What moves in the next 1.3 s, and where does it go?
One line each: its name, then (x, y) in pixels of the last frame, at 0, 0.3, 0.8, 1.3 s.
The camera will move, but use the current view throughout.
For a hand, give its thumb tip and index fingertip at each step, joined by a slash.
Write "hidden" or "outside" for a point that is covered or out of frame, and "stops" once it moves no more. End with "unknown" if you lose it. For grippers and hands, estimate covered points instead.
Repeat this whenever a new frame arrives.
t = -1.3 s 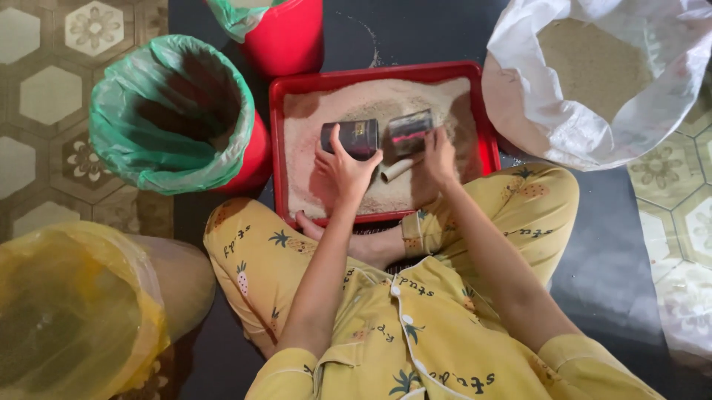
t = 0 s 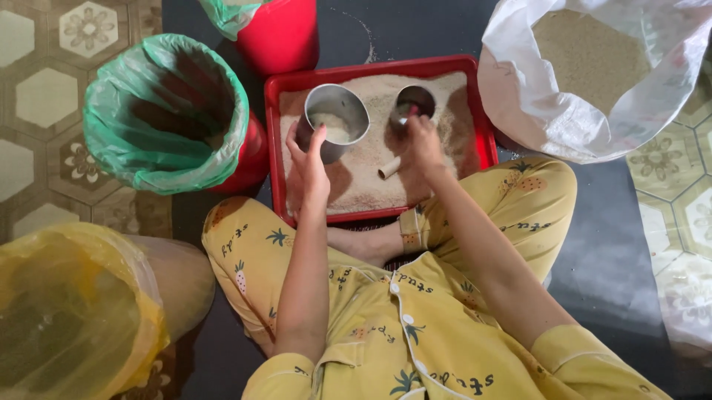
large dark metal can: (333, 121) (336, 121) (354, 115) (378, 90)
small metal cup: (413, 109) (385, 139) (391, 146) (391, 146)
left hand: (324, 123)/(298, 121) (346, 128)/(302, 115) (382, 147)/(346, 99) (383, 136)/(411, 101)
right hand: (409, 127)/(407, 128) (384, 176)/(388, 162) (403, 162)/(403, 142) (408, 161)/(414, 148)

